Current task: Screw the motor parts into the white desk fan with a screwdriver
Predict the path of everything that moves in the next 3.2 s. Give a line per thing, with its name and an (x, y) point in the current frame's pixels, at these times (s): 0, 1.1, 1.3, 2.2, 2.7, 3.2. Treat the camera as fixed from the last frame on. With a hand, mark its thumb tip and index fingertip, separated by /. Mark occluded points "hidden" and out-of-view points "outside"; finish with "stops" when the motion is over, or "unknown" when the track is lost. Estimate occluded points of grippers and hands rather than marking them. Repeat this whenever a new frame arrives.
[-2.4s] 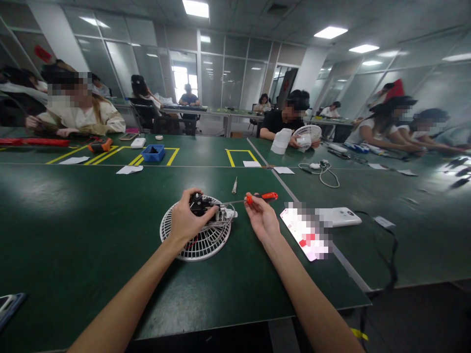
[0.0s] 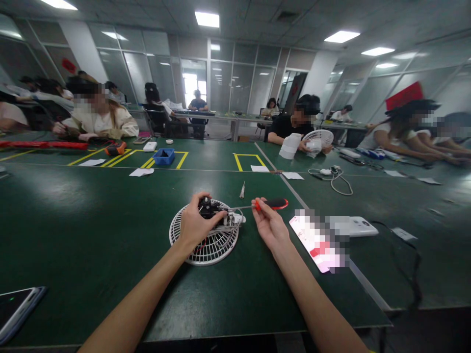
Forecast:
orange and black screwdriver: (261, 205) (264, 206) (263, 205) (264, 209) (266, 209) (262, 219)
right hand: (257, 200)/(264, 200) (265, 195)/(265, 200) (264, 195)/(265, 201) (263, 198)/(268, 203) (272, 195)/(271, 205) (252, 207)/(261, 206)

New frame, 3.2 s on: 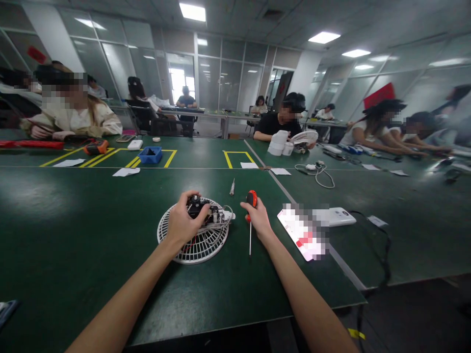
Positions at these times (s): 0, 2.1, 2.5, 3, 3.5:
white fan grille with black motor: (194, 229) hidden hidden hidden (47, 238)
orange and black screwdriver: (252, 214) (242, 212) stops
right hand: (242, 202)/(251, 201) (238, 209)/(238, 199) stops

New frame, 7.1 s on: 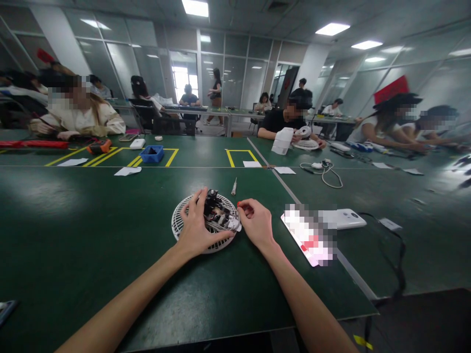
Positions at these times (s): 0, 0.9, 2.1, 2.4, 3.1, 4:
white fan grille with black motor: (206, 222) (198, 219) stops
orange and black screwdriver: (245, 216) (245, 216) (245, 216) (245, 216) (245, 220) (244, 205)
left hand: (230, 231)/(206, 188) (222, 224)/(201, 190) (216, 228)/(220, 226) (215, 224)/(216, 224) (210, 221)/(212, 223) (203, 217)/(206, 215)
right hand: (240, 209)/(237, 208) (236, 205)/(237, 205) (219, 229)/(218, 226) (225, 223)/(223, 215) (240, 209)/(244, 204) (254, 196)/(259, 200)

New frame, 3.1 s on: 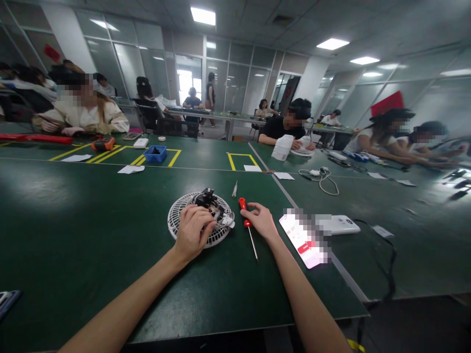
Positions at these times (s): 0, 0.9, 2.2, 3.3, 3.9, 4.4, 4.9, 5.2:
orange and black screwdriver: (247, 221) (247, 206) (248, 205) (251, 204) (261, 206) (264, 206) (264, 207) (260, 208)
left hand: (213, 221)/(214, 222) (206, 216)/(209, 214) (204, 215)/(207, 213) (206, 216)/(208, 215) (219, 212)/(219, 213) (219, 215)/(216, 199) (211, 206)/(201, 188) (211, 206)/(203, 195)
right hand: (241, 210)/(245, 206) (255, 198)/(259, 202) (259, 203)/(262, 198) (256, 197)/(260, 198) (265, 202)/(269, 199) (269, 200)/(273, 203) (269, 202)/(273, 205) (264, 202)/(269, 206)

